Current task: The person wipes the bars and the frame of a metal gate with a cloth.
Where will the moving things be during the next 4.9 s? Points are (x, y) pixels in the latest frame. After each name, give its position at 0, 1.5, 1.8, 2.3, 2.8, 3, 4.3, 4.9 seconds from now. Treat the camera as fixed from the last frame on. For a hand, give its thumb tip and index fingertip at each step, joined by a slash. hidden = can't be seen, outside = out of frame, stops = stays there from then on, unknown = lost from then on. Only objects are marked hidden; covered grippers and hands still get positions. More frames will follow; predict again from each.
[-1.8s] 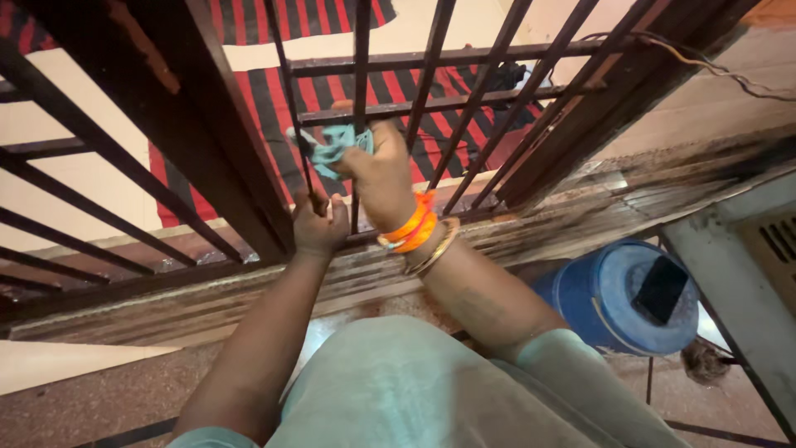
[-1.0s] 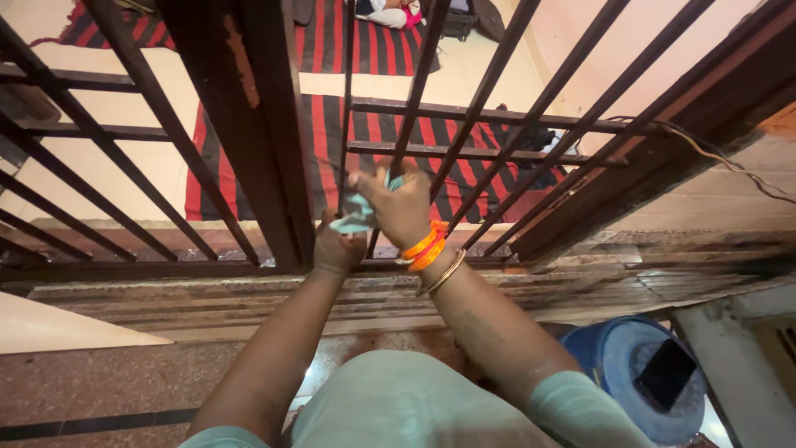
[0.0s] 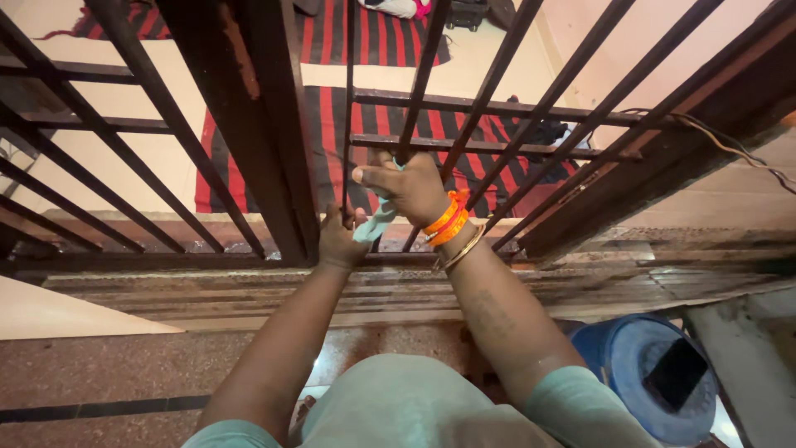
light blue cloth: (376, 221) (353, 208) (350, 209) (349, 237) (353, 243) (351, 252) (366, 223) (372, 237)
left hand: (363, 211)/(349, 214) (361, 219)/(350, 209) (361, 213)/(345, 208) (367, 222)/(347, 218) (363, 223)/(347, 219) (357, 242)/(347, 228) (350, 238)/(344, 226) (352, 227)/(345, 230)
right hand: (358, 172)/(397, 181) (360, 156)/(381, 181) (366, 155)/(375, 167) (360, 201)/(371, 212) (353, 222)/(368, 234) (351, 230)/(367, 240) (369, 167)/(377, 178) (370, 189)/(388, 189)

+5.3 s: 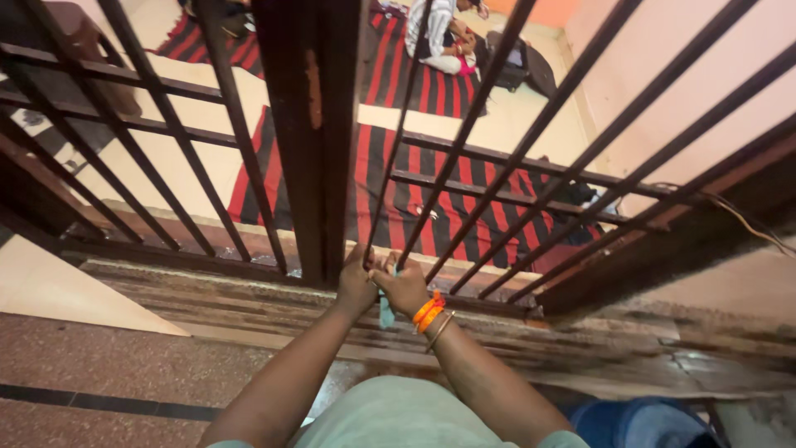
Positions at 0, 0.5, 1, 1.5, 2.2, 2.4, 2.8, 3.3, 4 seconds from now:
light blue cloth: (387, 307) (394, 271) (391, 281) (388, 292) (392, 301) (401, 273) (383, 306) (394, 283) (394, 283)
left hand: (378, 260)/(373, 259) (392, 234)/(383, 230) (394, 241)/(388, 231) (391, 238)/(381, 236) (387, 243)/(389, 234) (389, 248)/(383, 236) (384, 253)/(380, 240) stops
right hand: (372, 272)/(390, 277) (392, 216)/(410, 228) (388, 225)/(408, 236) (378, 241)/(396, 249) (389, 255)/(388, 264) (409, 224)/(408, 230) (384, 256)/(378, 261) (397, 229)/(398, 240) (396, 225)/(397, 233)

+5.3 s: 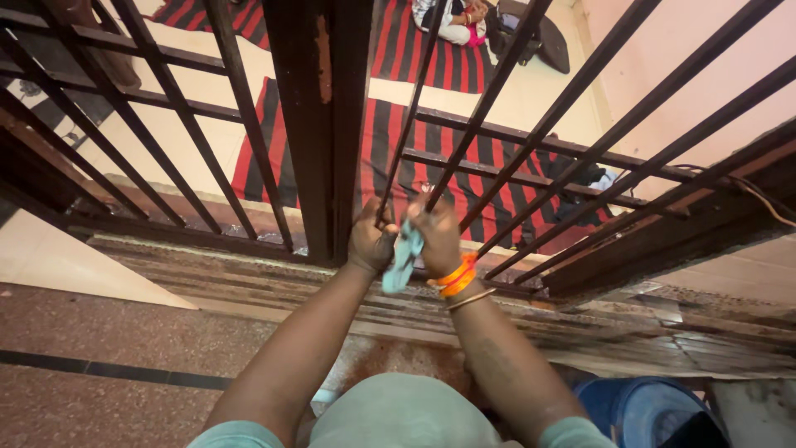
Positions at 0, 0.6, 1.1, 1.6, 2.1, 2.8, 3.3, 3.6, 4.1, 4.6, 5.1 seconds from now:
light blue cloth: (403, 255) (415, 225) (399, 263) (397, 277) (415, 226) (411, 235) (394, 279) (414, 231) (402, 260) (398, 280) (403, 246)
right hand: (413, 209)/(411, 216) (453, 204)/(428, 192) (420, 226)/(403, 234) (400, 231)/(399, 242) (448, 196)/(427, 192) (438, 202)/(423, 202) (400, 236)/(394, 248) (442, 203)/(424, 200) (415, 226)/(402, 231) (397, 238)/(393, 250) (413, 201)/(413, 207)

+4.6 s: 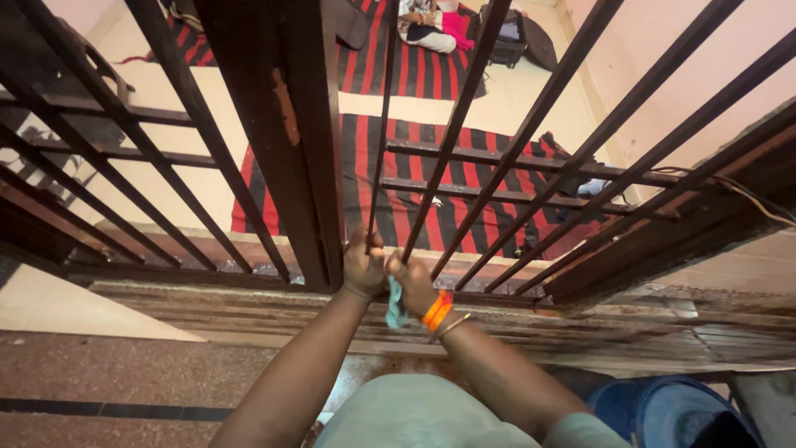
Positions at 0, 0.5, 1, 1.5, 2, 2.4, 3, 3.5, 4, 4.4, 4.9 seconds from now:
light blue cloth: (396, 302) (395, 270) (406, 266) (399, 280) (388, 280) (458, 250) (427, 253) (461, 261) (503, 236) (454, 263) (572, 238)
left hand: (379, 252)/(378, 238) (386, 258)/(377, 237) (392, 254)/(377, 244) (393, 254)/(377, 244) (358, 222)/(373, 237) (392, 251)/(378, 240) (407, 291)/(373, 262) (458, 271)/(451, 247) (503, 206)/(485, 214) (469, 258)/(450, 252) (566, 254)/(569, 231)
right hand: (391, 261)/(389, 272) (401, 224)/(402, 229) (409, 223)/(405, 228) (403, 250)/(396, 260) (397, 261)/(393, 253) (479, 272)/(483, 256) (433, 267)/(442, 239) (439, 300)/(442, 261) (577, 267)/(596, 259) (588, 228)/(597, 233) (585, 225)/(578, 245)

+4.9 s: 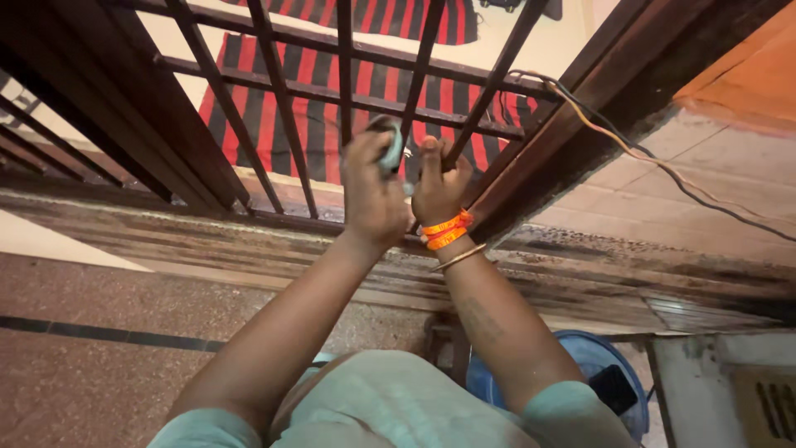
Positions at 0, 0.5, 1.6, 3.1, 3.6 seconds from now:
light blue cloth: (389, 146) (402, 173) (416, 199) (458, 229) (452, 236)
black smartphone: (612, 389) (612, 389) (612, 389) (579, 411) (598, 396)
left hand: (388, 166)/(380, 134) (416, 166)/(408, 162) (415, 176)/(405, 197) (466, 199)/(447, 202) (454, 202)/(443, 209)
right hand: (430, 140)/(428, 165) (455, 153)/(434, 168) (476, 163)/(436, 173) (587, 363)/(643, 369) (592, 376)/(647, 395)

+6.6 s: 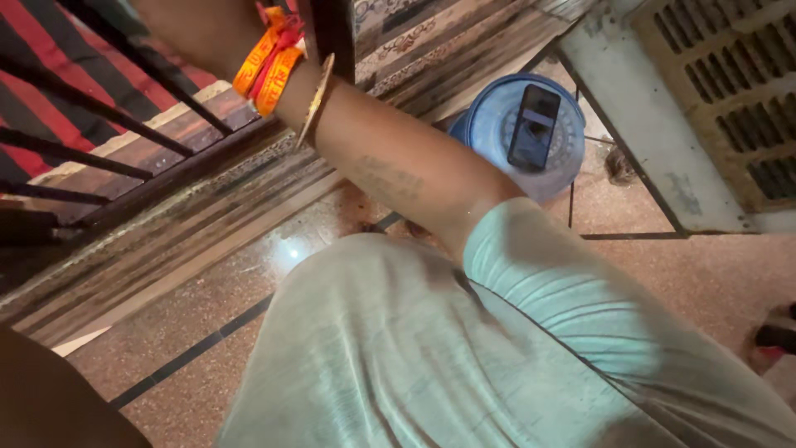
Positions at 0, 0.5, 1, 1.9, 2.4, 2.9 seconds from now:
light blue cloth: hidden (196, 53) (281, 126) (376, 128) (218, 36) (255, 47)

